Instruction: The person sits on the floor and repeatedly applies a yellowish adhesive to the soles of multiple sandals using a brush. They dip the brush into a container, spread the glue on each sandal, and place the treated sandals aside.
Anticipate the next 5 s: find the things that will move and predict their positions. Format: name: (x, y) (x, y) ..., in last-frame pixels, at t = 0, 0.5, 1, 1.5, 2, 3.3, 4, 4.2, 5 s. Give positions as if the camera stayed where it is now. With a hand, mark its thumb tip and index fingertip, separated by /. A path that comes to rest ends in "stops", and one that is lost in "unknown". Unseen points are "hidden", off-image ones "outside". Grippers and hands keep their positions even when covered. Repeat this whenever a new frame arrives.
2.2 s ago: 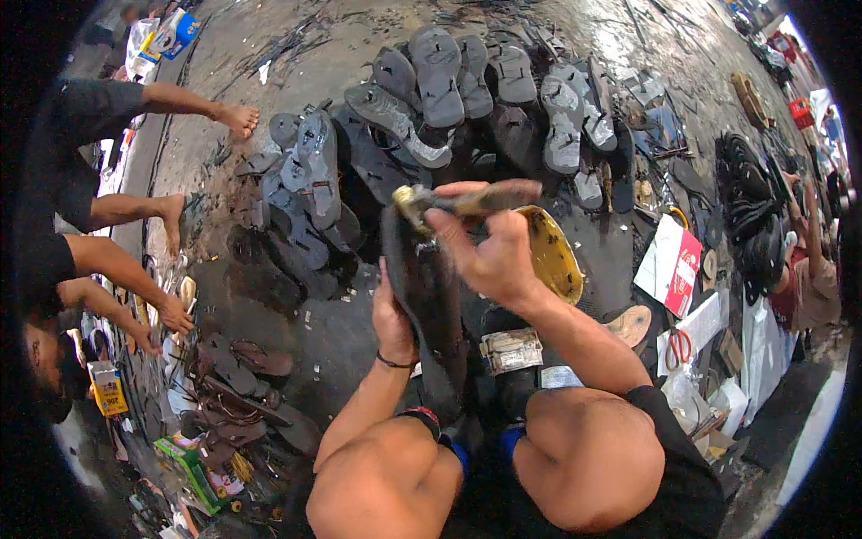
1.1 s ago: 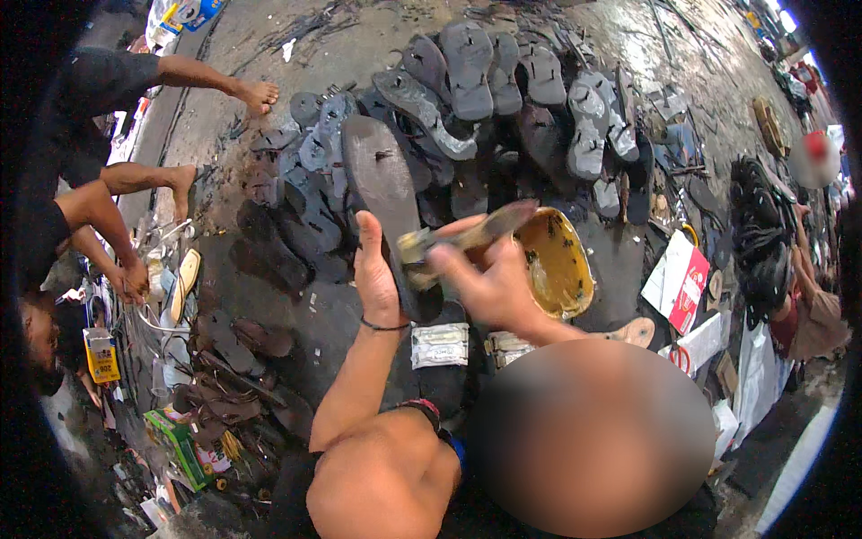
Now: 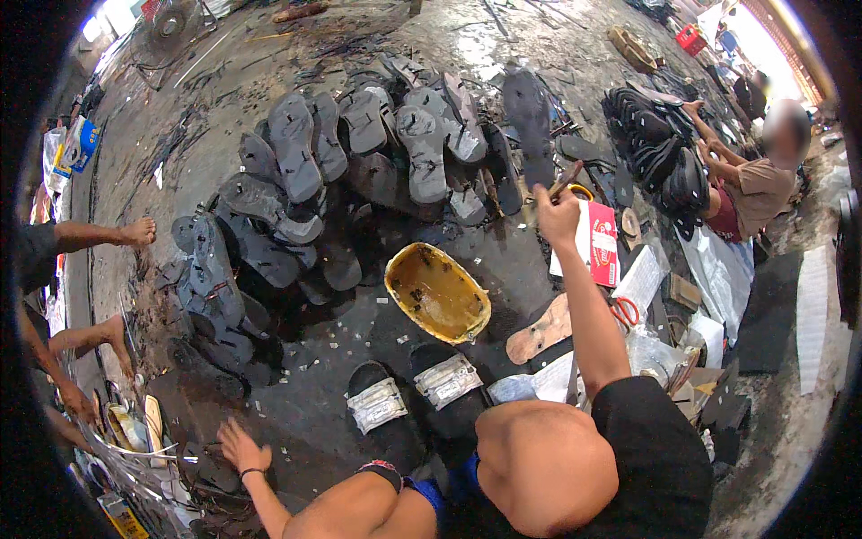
wooden-handled glue brush: (556, 189) (488, 247) (499, 312) (345, 270) (341, 279) (300, 344) (523, 197) (515, 217) (504, 293)
dark flip-flop sandal: (531, 128) (515, 170) (515, 170) (515, 170) (515, 170) (515, 170) hidden hidden hidden
dark flip-flop sandal: hidden (244, 444) (328, 385) (319, 360) (311, 350) (259, 318) (503, 150) (498, 163) (498, 163)
left hand: (264, 450)/(226, 419) (265, 469)/(240, 450) (366, 394)/(335, 372) (280, 337)/(302, 316) (270, 346)/(289, 325) (231, 340)/(270, 315) (259, 482)/(223, 459) (249, 488)/(218, 465) (233, 445)/(220, 458)
right hand: (527, 191)/(534, 196) (477, 255)/(481, 247) (493, 328)/(501, 313) (327, 316)/(324, 296) (317, 310)/(318, 297) (293, 374)/(288, 356) (517, 191)/(514, 198) (513, 208)/(513, 220) (491, 308)/(504, 291)

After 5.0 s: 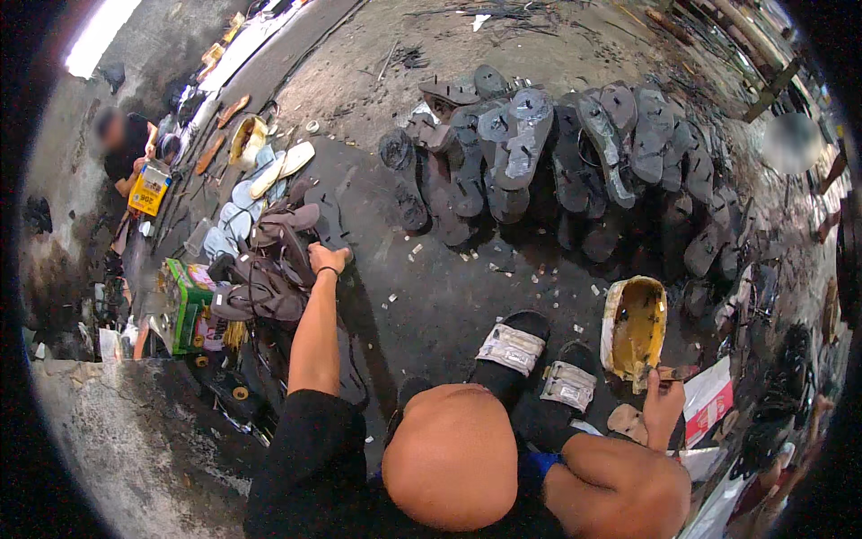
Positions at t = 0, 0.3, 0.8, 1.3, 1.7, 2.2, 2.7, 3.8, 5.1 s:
wooden-handled glue brush: (667, 375) (666, 373) (660, 339) (614, 286) (666, 257) (609, 275) (637, 253) (696, 324) (666, 250)
dark flip-flop sandal: (327, 222) (396, 249) (553, 307) (563, 288) (583, 264) (561, 249) (576, 218) (494, 127) (494, 127)
dark flip-flop sandal: hidden hidden hidden hidden hidden hidden hidden (409, 262) (575, 284)
left hand: (354, 244)/(326, 240) (440, 330)/(432, 299) (568, 326)/(567, 295) (551, 238)/(580, 246) (564, 229)/(583, 230) (521, 233)/(555, 249) (546, 198)/(579, 216) (389, 286)/(379, 260) (563, 236)/(586, 244)
right hand: (654, 375)/(665, 373) (654, 373)/(665, 375) (642, 343)/(643, 333) (607, 281)/(617, 270) (637, 256)/(639, 248) (589, 281)/(596, 266) (601, 262)/(605, 253) (668, 315)/(676, 315) (636, 255)/(643, 246)

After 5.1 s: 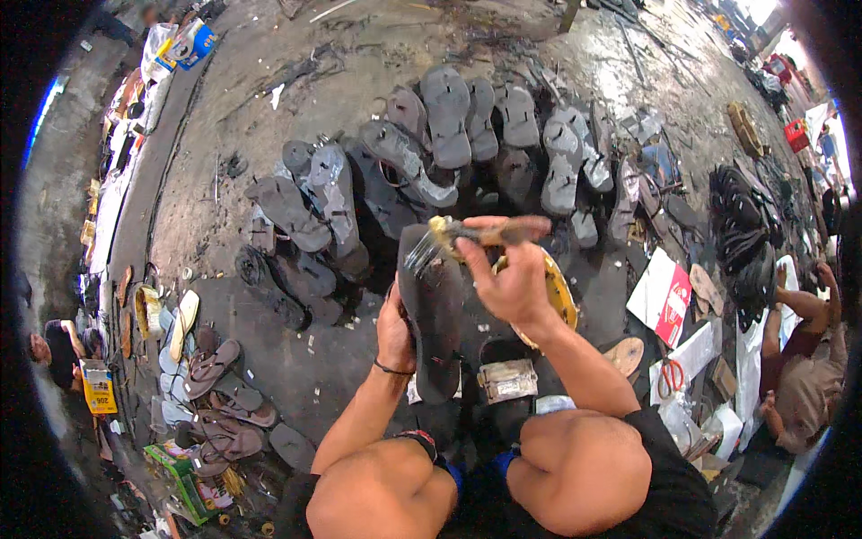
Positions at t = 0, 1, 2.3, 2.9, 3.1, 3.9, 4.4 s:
wooden-handled glue brush: (489, 233) (477, 265) (543, 257) (576, 314) (612, 314) (501, 290) (470, 246)
dark flip-flop sandal: (431, 310) (399, 339) (369, 160) stops
dark flip-flop sandal: hidden (212, 370) (212, 370) (201, 381) (219, 342) (406, 320) (426, 311)
left hand: (395, 276)/(423, 267) (364, 330)/(414, 320) (366, 259)/(374, 249) (226, 355)/(222, 349) (244, 347)/(233, 329) (433, 333)/(421, 307) (379, 276)/(413, 263)
right hand: (459, 258)/(462, 245) (460, 271)/(455, 263) (522, 267)/(525, 255) (573, 324)/(579, 314) (589, 328)/(596, 321) (480, 308)/(477, 290) (442, 277)/(443, 261)

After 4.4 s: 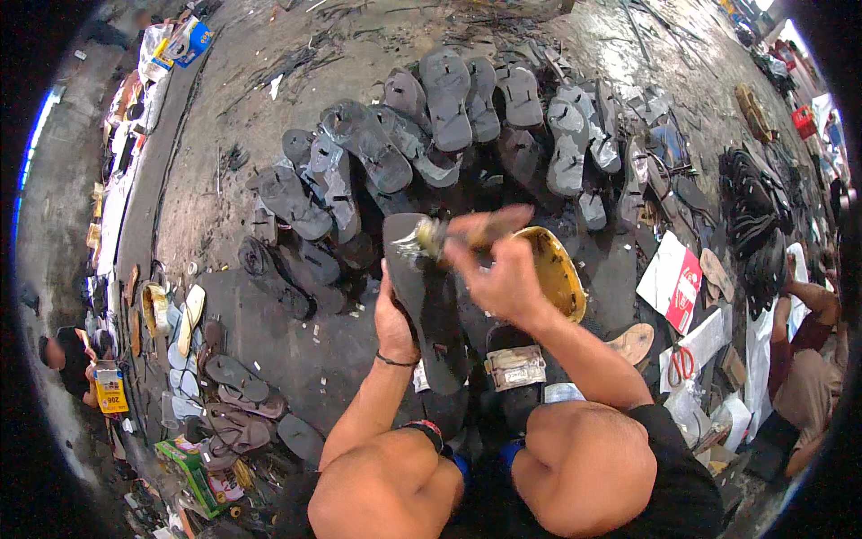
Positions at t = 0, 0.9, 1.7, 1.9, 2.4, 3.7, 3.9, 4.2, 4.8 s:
wooden-handled glue brush: (471, 232) (490, 238) (506, 218) (505, 223) (554, 243) (576, 328) (546, 296) (471, 234) (497, 235)
dark flip-flop sandal: (426, 300) (395, 319) (362, 238) (363, 244) (411, 104) stops
dark flip-flop sandal: hidden hidden hidden hidden hidden (423, 332) (424, 317) (443, 297) (423, 274)
left hand: (380, 265)/(415, 250) (361, 315)/(411, 301) (328, 244)/(381, 227) (333, 258)/(386, 244) (374, 157)/(404, 149) (462, 363)/(438, 325) (461, 319)/(442, 285) (405, 261)/(431, 248) (385, 271)/(402, 254)
right hand: (443, 264)/(444, 247) (479, 239)/(468, 234) (456, 245)/(457, 234) (455, 250)/(458, 236) (534, 250)/(535, 235) (564, 345)/(569, 338) (531, 311)/(530, 296) (459, 247)/(464, 231) (467, 248)/(462, 235)

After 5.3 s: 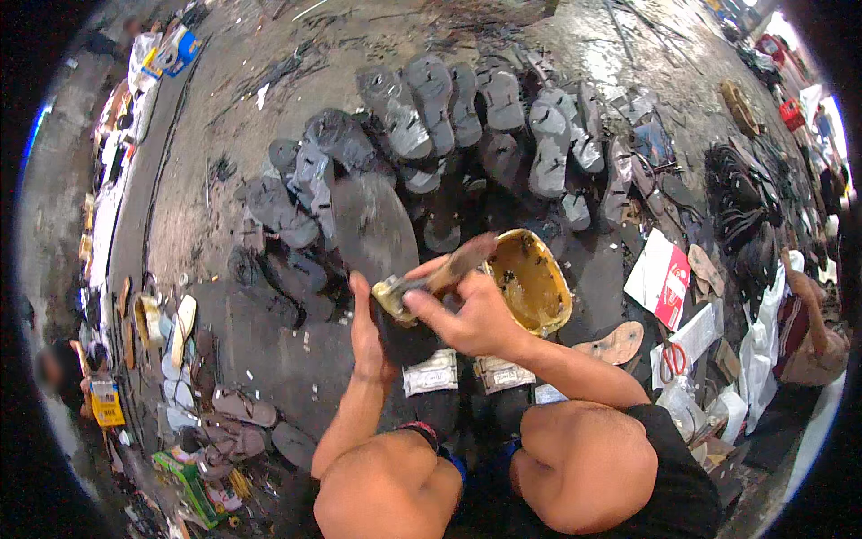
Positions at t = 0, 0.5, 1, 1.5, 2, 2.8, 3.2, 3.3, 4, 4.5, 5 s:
wooden-handled glue brush: (434, 280) (441, 264) (463, 282) (560, 158) (558, 250) (471, 248) (448, 237) (467, 241) (429, 263) (439, 257) (455, 278)
dark flip-flop sandal: (384, 263) (376, 230) (356, 233) (544, 116) stops
dark flip-flop sandal: hidden hidden hidden hidden (367, 361) (407, 313) (426, 318) (411, 285) (378, 281) (370, 229) (356, 233)
left hand: (352, 279)/(404, 270) (339, 246)/(388, 234) (324, 248)/(374, 229) (349, 439)/(326, 438) (397, 407)/(372, 382) (374, 275)/(399, 261) (376, 270)/(408, 256) (365, 265)/(400, 252) (345, 287)/(389, 273) (326, 245)/(379, 238) (317, 253)/(365, 230)
right hand: (423, 299)/(422, 280) (424, 274)/(422, 257) (429, 308)/(423, 292) (559, 144)/(556, 153) (542, 267)/(554, 257) (438, 270)/(444, 247) (424, 264)/(429, 246) (428, 275)/(431, 254) (413, 292)/(412, 274) (413, 277)/(414, 262) (429, 303)/(426, 292)

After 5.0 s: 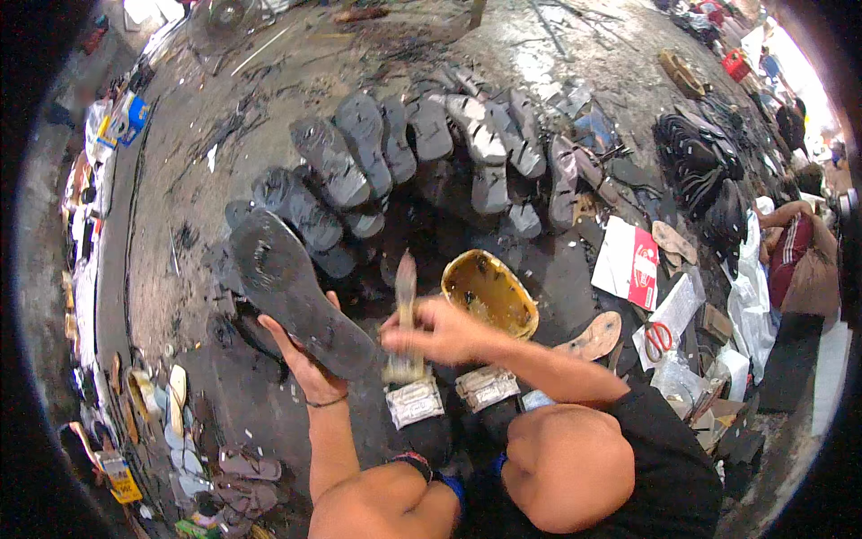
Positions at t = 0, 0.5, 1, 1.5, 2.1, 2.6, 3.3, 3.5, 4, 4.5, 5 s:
wooden-handled glue brush: (405, 317) (563, 202) (512, 273) (543, 299) (512, 311) (409, 279) (411, 295) (427, 286) (370, 334) (389, 304) (457, 281)
dark flip-flop sandal: (303, 294) (552, 152) (551, 170) (551, 170) (551, 170) (551, 170) (551, 170) (551, 170) (551, 170) (551, 170) hidden
dark flip-flop sandal: (249, 465) (249, 465) (243, 456) (354, 411) (386, 372) (383, 347) (386, 384) (373, 378) (324, 298) (332, 303) (259, 245)
left hand: (274, 317)/(314, 287) (260, 461)/(243, 483) (273, 455)/(258, 468) (367, 449)/(351, 428) (433, 384)/(420, 349) (343, 319)/(365, 302) (338, 354)/(372, 341) (344, 376)/(387, 360) (308, 312)/(352, 303) (305, 315)/(340, 301) (295, 346)/(305, 329)
right hand: (384, 346)/(382, 335) (555, 188)/(552, 193) (511, 277)/(514, 264) (532, 307)/(540, 300) (511, 311)/(504, 300) (395, 305)/(395, 291) (407, 290)/(399, 288) (416, 289)/(412, 284) (370, 337)/(368, 319) (378, 333)/(375, 315) (442, 297)/(439, 283)

